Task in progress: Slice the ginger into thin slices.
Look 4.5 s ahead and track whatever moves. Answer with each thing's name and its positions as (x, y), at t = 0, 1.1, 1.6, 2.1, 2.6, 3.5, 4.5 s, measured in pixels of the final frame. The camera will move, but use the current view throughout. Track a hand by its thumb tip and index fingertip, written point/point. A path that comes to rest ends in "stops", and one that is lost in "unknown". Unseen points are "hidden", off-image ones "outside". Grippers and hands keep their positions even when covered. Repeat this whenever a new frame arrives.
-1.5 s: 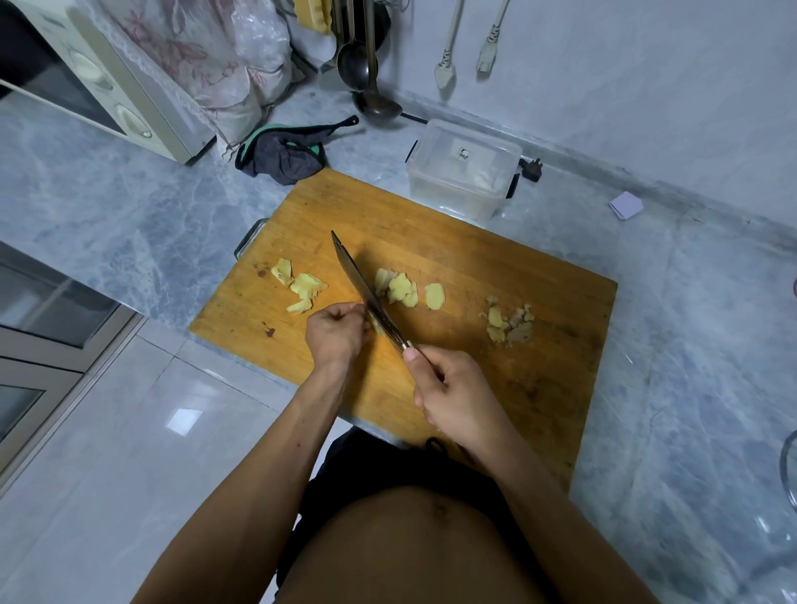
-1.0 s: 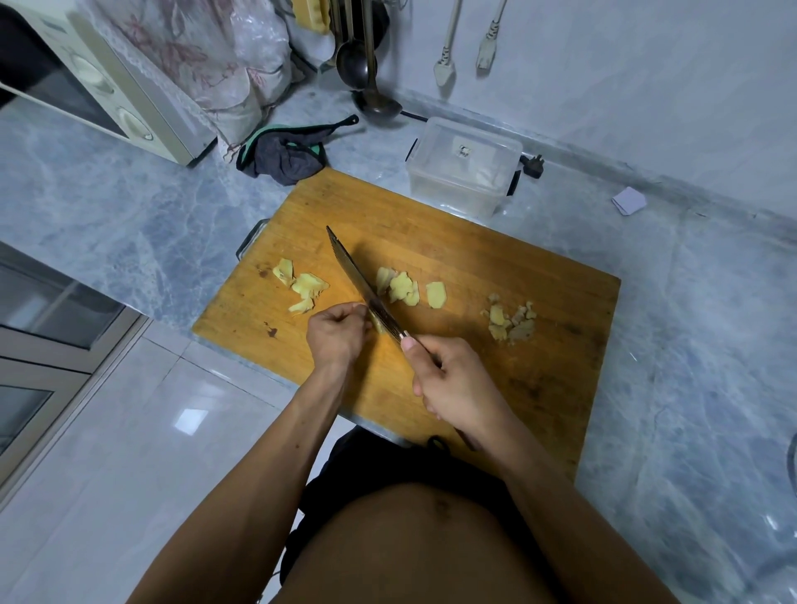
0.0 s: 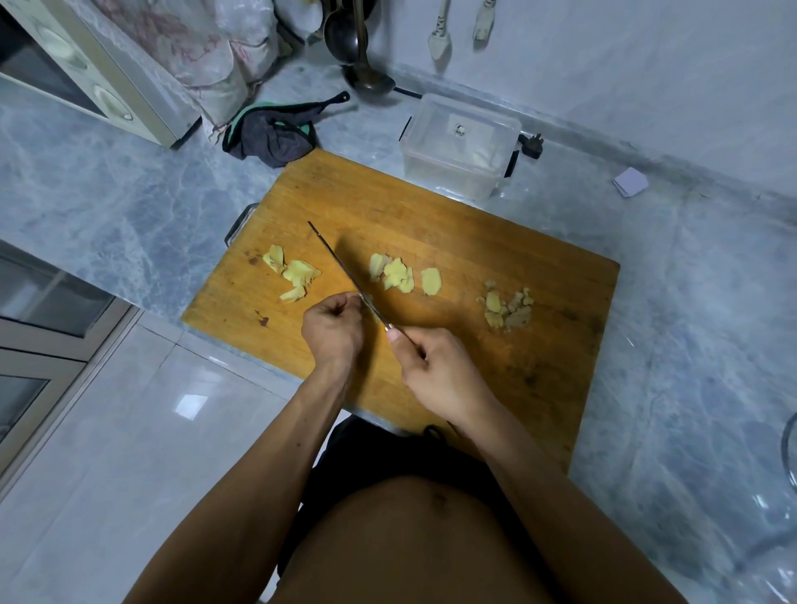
kitchen knife: (361, 294) (379, 296) (379, 295) (370, 302) (370, 301) (374, 310) (374, 310)
peeled ginger chunk: (365, 305) (363, 313) (356, 308) (369, 317) (363, 319) (365, 314) (344, 299)
left hand: (355, 299)/(365, 299) (348, 305)/(350, 301) (351, 318)/(352, 311) (369, 320)/(361, 313) (357, 329)/(361, 311) (362, 319)/(362, 305) (338, 306)/(332, 300)
right hand: (390, 328)/(404, 363) (414, 330)/(410, 358) (414, 335)/(422, 370) (406, 342)/(417, 377) (403, 335)/(408, 373) (412, 354)/(420, 396) (410, 345)/(413, 390)

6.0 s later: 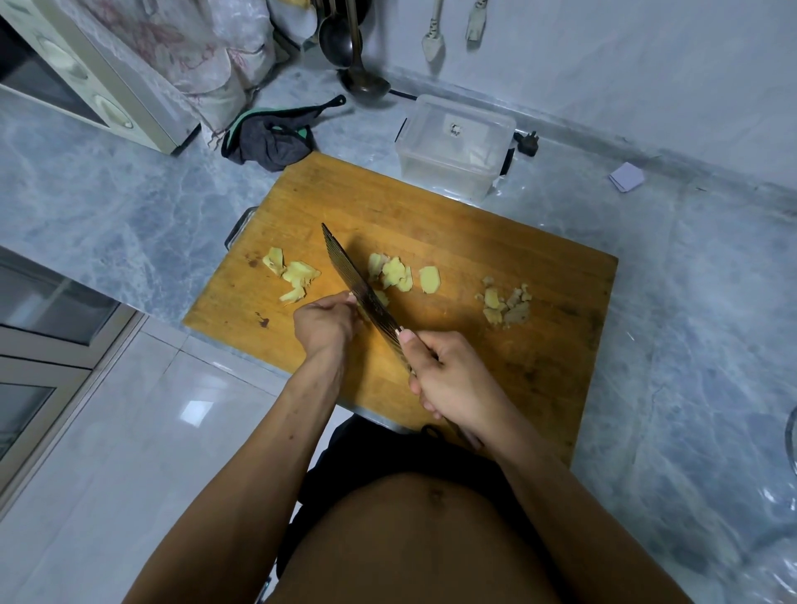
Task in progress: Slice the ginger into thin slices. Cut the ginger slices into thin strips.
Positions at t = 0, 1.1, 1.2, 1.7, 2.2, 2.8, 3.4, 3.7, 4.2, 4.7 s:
kitchen knife: (366, 295) (361, 296) (362, 297) (357, 298) (353, 301) (370, 302) (373, 303) (380, 293) (372, 300) (398, 286)
peeled ginger chunk: (354, 303) (353, 302) (354, 301) (353, 305) (358, 308) (354, 318) (353, 317) (340, 304) stops
left hand: (344, 305)/(355, 297) (346, 305)/(354, 298) (345, 306)/(354, 299) (347, 311)/(355, 302) (344, 320)/(357, 306) (341, 313)/(341, 304) (349, 315)/(348, 307) (333, 307)/(328, 301) (328, 307)/(324, 297) (300, 271)/(306, 258)
right hand: (402, 328)/(414, 372) (392, 329)/(406, 371) (392, 329)/(403, 371) (389, 333)/(397, 370) (385, 344)/(397, 380) (403, 332)/(404, 369) (406, 327)/(405, 363) (412, 322)/(401, 344) (408, 327)/(412, 363) (426, 326)/(427, 289)

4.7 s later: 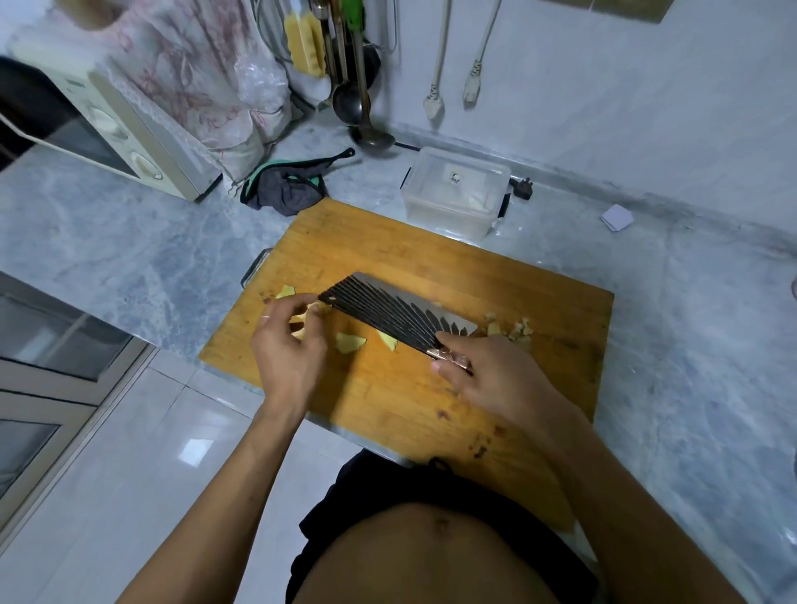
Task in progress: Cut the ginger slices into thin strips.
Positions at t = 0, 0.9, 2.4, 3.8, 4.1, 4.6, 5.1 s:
kitchen knife: (405, 321) (463, 307) (346, 286) (392, 284) (376, 278) (365, 278) (409, 295)
oval ginger slice: (434, 314) (434, 314) (327, 305) stops
left hand: (313, 307)/(319, 295) (415, 298)/(417, 283) (314, 309)/(322, 291) (328, 318)/(339, 317) (266, 309)/(275, 292) (273, 293)/(280, 297) (372, 325)/(369, 334)
right hand: (432, 359)/(432, 324) (484, 346)/(481, 341) (364, 315)/(356, 336) (413, 322)/(402, 328) (396, 315)/(387, 323) (386, 313)/(378, 321) (424, 330)/(412, 338)

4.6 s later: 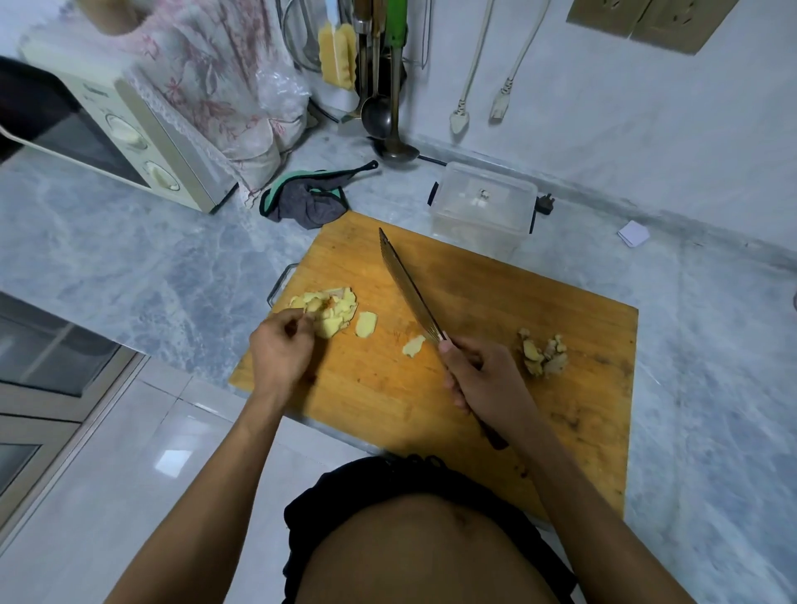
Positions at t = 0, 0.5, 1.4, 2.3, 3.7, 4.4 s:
kitchen knife: (418, 303) (462, 319) (442, 341) (461, 354) (453, 373) (458, 367)
small stack of ginger slices: (413, 345) (415, 343) (422, 346) (434, 353) (435, 376) (435, 371)
left hand: (310, 315)/(317, 318) (412, 345)/(410, 354) (404, 349)/(412, 350) (420, 366)/(423, 358) (423, 384)/(423, 376) (419, 369)/(415, 367)
right hand: (444, 339)/(430, 346) (481, 355)/(466, 362) (468, 380)/(456, 382) (500, 386)/(489, 392) (492, 400)/(520, 432) (501, 386)/(531, 421)

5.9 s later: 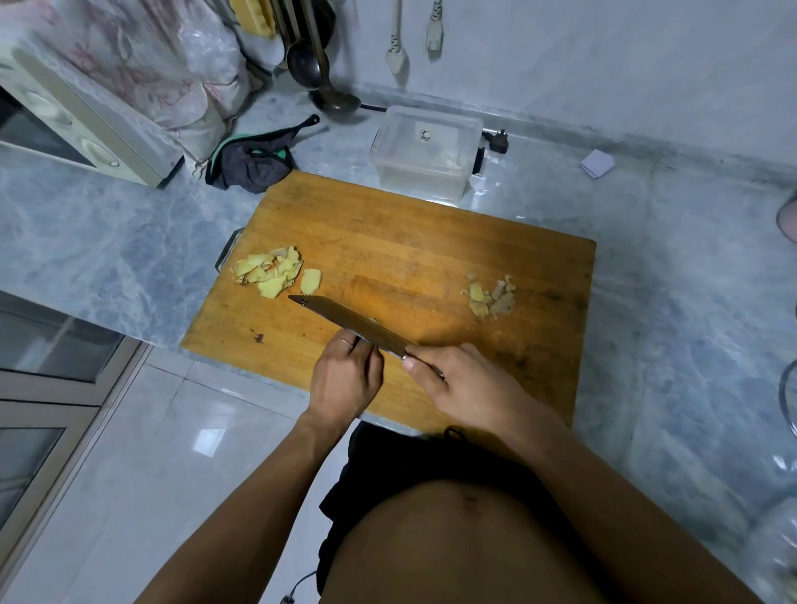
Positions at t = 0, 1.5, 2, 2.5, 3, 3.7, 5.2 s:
right hand: (407, 359)/(411, 359) (406, 357)/(405, 350) (406, 359)/(403, 355) (405, 362)/(404, 345) (410, 361)/(407, 347) (407, 356)/(403, 346) (400, 367)/(400, 352)

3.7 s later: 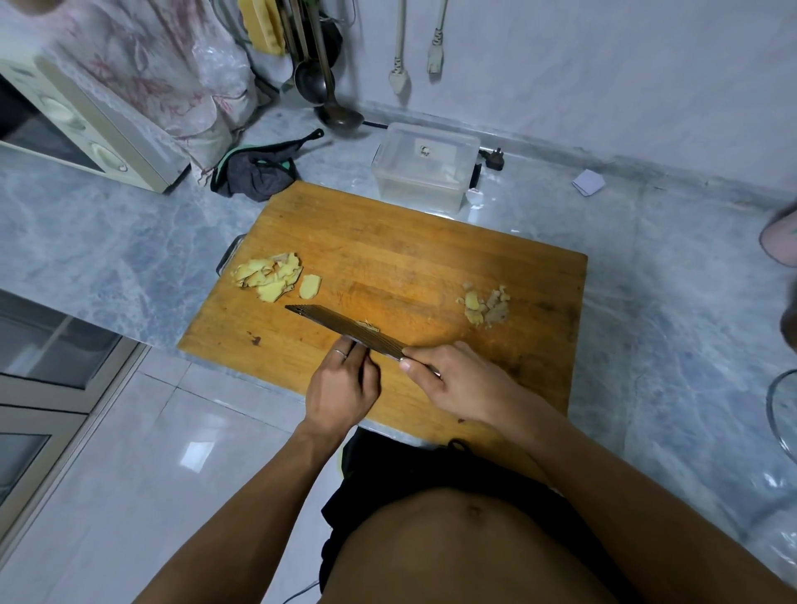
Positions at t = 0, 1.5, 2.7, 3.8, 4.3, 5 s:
left hand: (363, 359)/(370, 349) (361, 360)/(365, 366) (360, 364)/(368, 361) (360, 362)/(366, 361) (359, 365)/(364, 362) (359, 362)/(364, 355)
right hand: (402, 358)/(399, 350) (395, 368)/(395, 355) (398, 368)/(399, 371) (397, 371)/(399, 374) (395, 375)/(395, 367) (395, 367)/(419, 391)

